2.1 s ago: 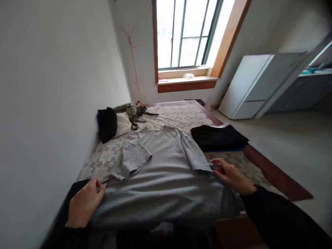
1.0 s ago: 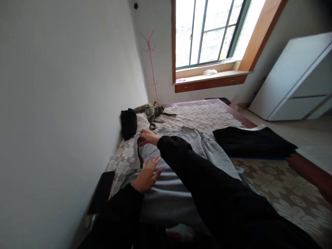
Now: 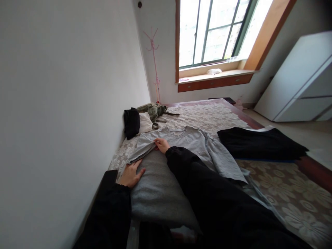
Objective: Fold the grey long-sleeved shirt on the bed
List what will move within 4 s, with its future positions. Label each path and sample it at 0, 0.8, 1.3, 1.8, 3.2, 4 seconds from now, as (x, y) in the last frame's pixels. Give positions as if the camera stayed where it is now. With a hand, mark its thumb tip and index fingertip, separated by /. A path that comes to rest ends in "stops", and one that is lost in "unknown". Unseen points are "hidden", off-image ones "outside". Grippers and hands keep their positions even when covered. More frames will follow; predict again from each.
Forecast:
grey shirt: (171, 176) (172, 178) (172, 178) (171, 179) (169, 179) (185, 178)
left hand: (143, 169)/(143, 162) (125, 158)/(127, 157) (124, 162)/(125, 158) (123, 159)/(121, 158) (152, 146)/(149, 140) (155, 148)/(157, 142)
right hand: (154, 144)/(152, 143) (152, 145)/(153, 144) (153, 148)/(151, 144) (153, 152)/(148, 140) (157, 147)/(154, 144) (230, 169)/(228, 170)

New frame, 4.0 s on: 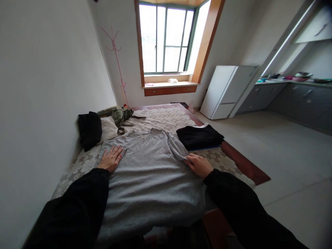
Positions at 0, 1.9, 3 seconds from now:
grey shirt: (151, 178) (146, 158) (169, 174)
left hand: (120, 155)/(123, 148) (176, 129)/(184, 136) (182, 134)/(183, 130)
right hand: (185, 161)/(184, 162) (198, 143)/(189, 141) (199, 164)/(192, 160)

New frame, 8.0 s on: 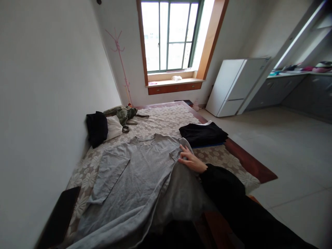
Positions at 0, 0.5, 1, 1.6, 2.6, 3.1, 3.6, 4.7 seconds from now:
grey shirt: (145, 181) (149, 177) (151, 168) (153, 165) (153, 164) (152, 171) (146, 190) (151, 190)
right hand: (176, 160)/(183, 163) (233, 171)/(228, 173) (198, 127)/(198, 130) (190, 127)/(191, 129) (209, 182)/(210, 179) (214, 180)/(213, 183) (203, 172)/(207, 176) (180, 145)/(179, 146)

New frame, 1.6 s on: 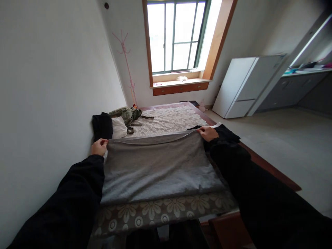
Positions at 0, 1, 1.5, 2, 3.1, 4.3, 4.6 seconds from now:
grey shirt: (158, 169) (159, 168) (157, 176) (150, 196) (155, 195) (151, 189) (150, 188)
left hand: (107, 142)/(108, 143) (102, 196)/(95, 199) (82, 208)/(78, 208) (85, 208)/(85, 203) (113, 162)/(114, 161) (94, 197)/(97, 191) (95, 195)/(98, 190)
right hand: (197, 130)/(198, 132) (221, 192)/(221, 188) (227, 190)/(225, 194) (214, 180)/(217, 185) (186, 149)/(185, 150) (198, 165)/(195, 160) (194, 164)/(189, 159)

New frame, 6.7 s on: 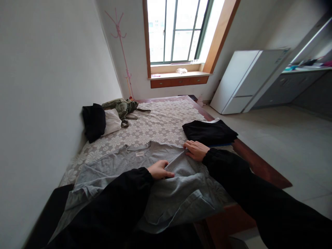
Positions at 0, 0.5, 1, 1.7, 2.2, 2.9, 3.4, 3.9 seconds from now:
grey shirt: (156, 187) (155, 189) (157, 191) (147, 170) (142, 183) (142, 186) (141, 192) (143, 193)
left hand: (176, 176)/(171, 171) (178, 172)/(176, 170) (181, 180)/(176, 167) (177, 190)/(182, 182) (76, 211)/(84, 201) (83, 209)/(84, 199) (53, 236)/(67, 216) outside/(68, 243)
right hand: (187, 153)/(184, 150) (203, 217)/(203, 218) (199, 240)/(198, 240) (204, 221)/(204, 226) (197, 200)/(195, 198) (210, 216)/(204, 208) (219, 196)/(215, 190) (221, 209)/(210, 190)

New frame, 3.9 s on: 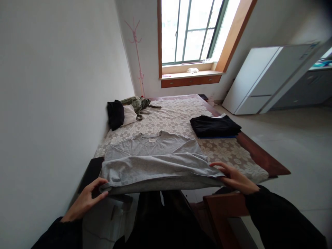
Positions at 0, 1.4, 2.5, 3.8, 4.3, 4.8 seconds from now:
left hand: (108, 192)/(107, 186) (104, 176)/(104, 176) (158, 137)/(158, 135) stops
right hand: (216, 177)/(210, 167) (216, 169)/(212, 167) (160, 137)/(160, 136) (159, 134)/(160, 136) (161, 135)/(159, 136) (158, 136)/(159, 136)

